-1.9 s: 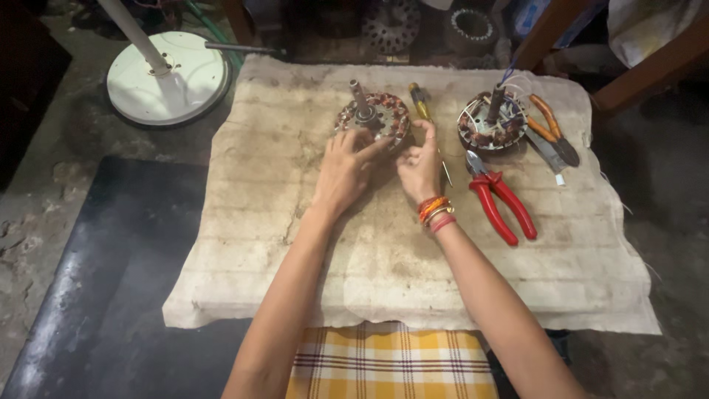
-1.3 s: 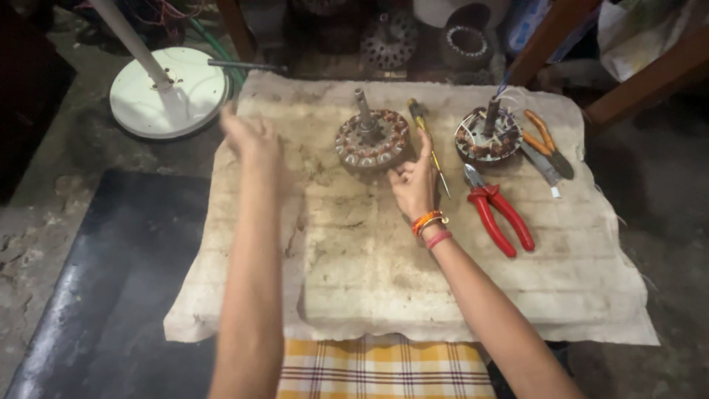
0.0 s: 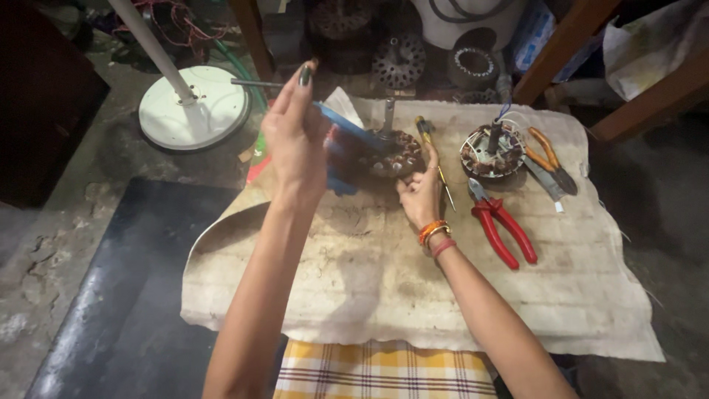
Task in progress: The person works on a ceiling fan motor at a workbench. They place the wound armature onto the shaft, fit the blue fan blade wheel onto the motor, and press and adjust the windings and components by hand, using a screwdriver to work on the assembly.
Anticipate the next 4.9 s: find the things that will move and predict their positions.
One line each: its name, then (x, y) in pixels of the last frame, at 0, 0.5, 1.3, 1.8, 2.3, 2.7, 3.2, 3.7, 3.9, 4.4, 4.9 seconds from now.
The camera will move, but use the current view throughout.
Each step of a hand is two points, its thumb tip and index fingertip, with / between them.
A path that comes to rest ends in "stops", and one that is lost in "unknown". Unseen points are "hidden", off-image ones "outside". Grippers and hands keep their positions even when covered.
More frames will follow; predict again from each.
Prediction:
blue spool of copper wire: (346, 150) (338, 145) (339, 177) (336, 174) (337, 168) (316, 156) (280, 158) (275, 161) stops
left hand: (305, 82)/(313, 64) (392, 235)/(401, 230) (231, 136)/(186, 110) (348, 194)/(325, 173) (351, 188)/(313, 158) (338, 181)/(288, 151) (312, 167)/(260, 148) (304, 165)/(250, 152) (304, 166)/(243, 151) (304, 193)/(245, 179) (328, 169)/(338, 163)
right hand: (398, 181)/(430, 136) (376, 169)/(405, 123) (378, 168)/(389, 156) (387, 166)/(381, 143) (377, 172)/(376, 158) (368, 178)/(375, 146) (367, 181)/(374, 154) (389, 167)/(392, 159) (389, 168)/(390, 166) (390, 190)/(395, 169) (490, 224)/(523, 197)

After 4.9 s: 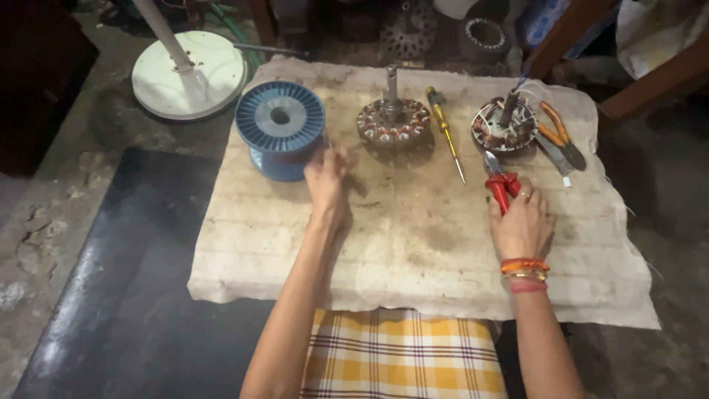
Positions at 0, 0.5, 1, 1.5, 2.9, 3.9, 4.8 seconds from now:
red-handled cutting pliers: (505, 192) (413, 170) (377, 173) (374, 170) (489, 171) (502, 189) (502, 189)
thin piece of copper wire: hidden hidden hidden (340, 156) (372, 159) hidden hidden
left hand: (331, 144)/(341, 138) (344, 153)/(354, 157) (346, 164)/(353, 155) (351, 160)/(354, 163) (371, 164)/(370, 169) (385, 171)/(380, 120) (394, 179)/(361, 117)
right hand: (491, 202)/(525, 176) (421, 182)/(415, 184) (391, 180)/(377, 187) (372, 176)/(366, 186) (479, 181)/(500, 168) (397, 171)/(427, 134) (402, 176)/(438, 135)

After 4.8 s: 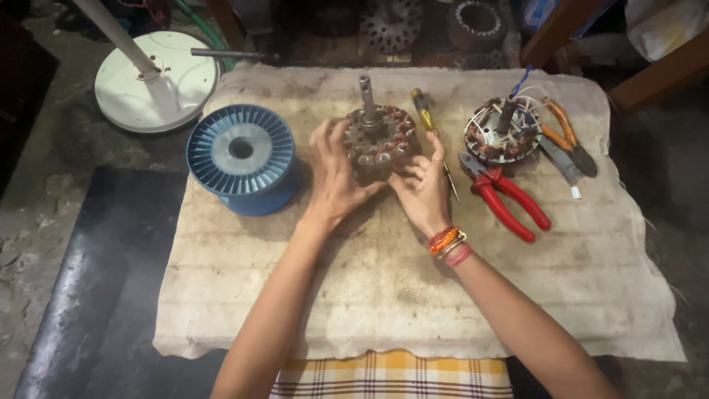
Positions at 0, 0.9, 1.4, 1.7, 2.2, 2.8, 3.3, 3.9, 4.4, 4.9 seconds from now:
thin piece of copper wire: hidden (410, 155) (391, 165) (382, 167) (393, 150) (400, 150) (391, 175) hidden hidden hidden
left hand: (386, 184)/(345, 121) (375, 165)/(392, 146) (377, 164)/(383, 144) (376, 166)/(382, 142) (387, 159)/(383, 146) (379, 151)/(378, 141) (375, 158)/(384, 146) (378, 185)/(394, 148) (370, 170)/(392, 144) (384, 179)/(393, 141)
right hand: (394, 178)/(431, 133) (417, 158)/(447, 135) (398, 171)/(405, 164) (386, 174)/(401, 171) (403, 154)/(416, 159) (419, 152)/(430, 147) (414, 164)/(427, 157) (412, 164)/(426, 149) (407, 174)/(416, 151) (405, 176)/(409, 159)

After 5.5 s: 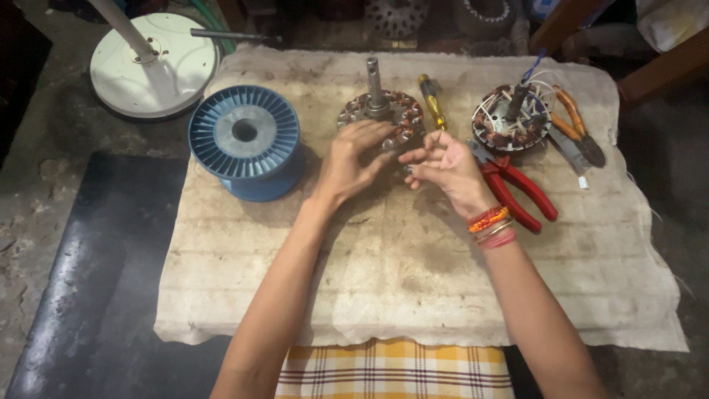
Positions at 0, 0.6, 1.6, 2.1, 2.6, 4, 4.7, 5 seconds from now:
left hand: (388, 155)/(392, 126) (386, 144)/(388, 127) (376, 146)/(393, 139) (376, 167)/(395, 137) (389, 163)/(396, 131) (381, 138)/(383, 130) (374, 151)/(392, 137) (370, 153)/(393, 128)
right hand: (415, 163)/(423, 147) (426, 149)/(436, 136) (412, 153)/(420, 149) (389, 164)/(394, 164) (391, 162)/(407, 168) (416, 150)/(420, 147) (393, 171)/(401, 162) (388, 171)/(401, 161)

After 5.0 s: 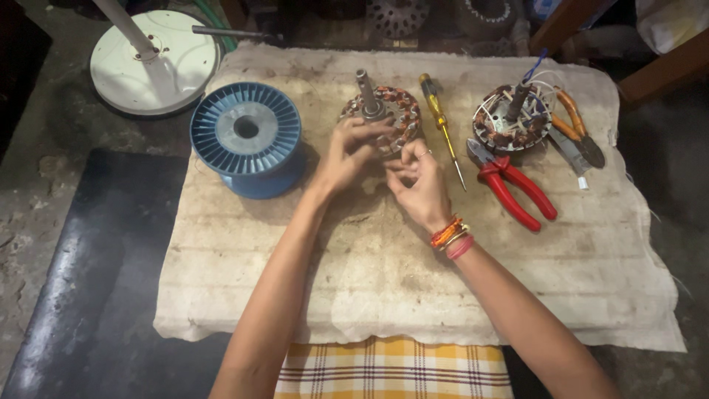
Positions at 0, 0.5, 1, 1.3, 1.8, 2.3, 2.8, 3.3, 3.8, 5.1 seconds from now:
left hand: (370, 152)/(393, 128) (388, 167)/(395, 128) (385, 142)/(385, 129) (380, 132)/(380, 123) (382, 136)/(382, 126) (375, 157)/(389, 136) (376, 172)/(388, 129) (385, 148)/(386, 130) (382, 138)/(383, 129) (373, 167)/(392, 138)
right hand: (388, 171)/(401, 160) (394, 165)/(399, 150) (417, 152)/(424, 141) (426, 144)/(439, 123) (414, 154)/(429, 137) (385, 170)/(396, 157) (388, 163)/(399, 152) (405, 143)/(415, 138) (418, 137)/(433, 135) (405, 156)/(421, 142)

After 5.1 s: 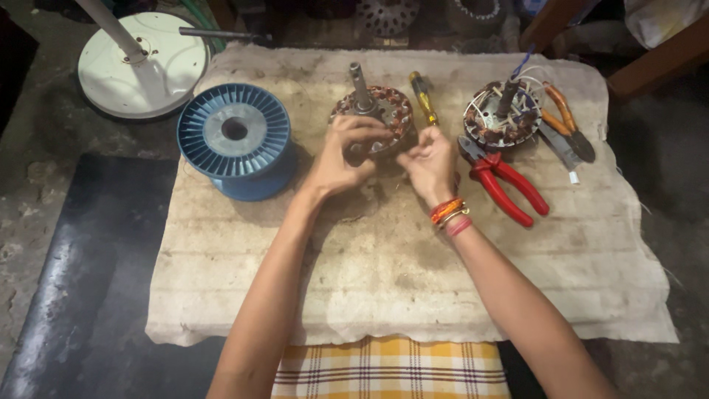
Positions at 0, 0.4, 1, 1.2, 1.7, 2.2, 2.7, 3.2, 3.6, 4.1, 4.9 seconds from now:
thin piece of copper wire: hidden hidden hidden hidden (388, 151) (394, 135) (396, 136) (396, 144) (399, 144) hidden hidden
left hand: (367, 166)/(385, 136) (367, 163)/(382, 128) (379, 165)/(385, 117) (384, 162)/(389, 127) (384, 151)/(384, 127) (383, 145)/(383, 127) (381, 140)/(379, 127) (373, 144)/(380, 135) (373, 143)/(384, 135) (366, 166)/(384, 137) (375, 170)/(390, 135)
right hand: (399, 154)/(415, 140) (382, 160)/(391, 160) (385, 168)/(386, 158) (387, 164)/(390, 160) (395, 156)/(399, 147) (410, 139)/(411, 137) (411, 140)/(416, 138) (409, 143)/(425, 145) (411, 144)/(433, 139) (391, 161)/(403, 153) (387, 161)/(392, 155)

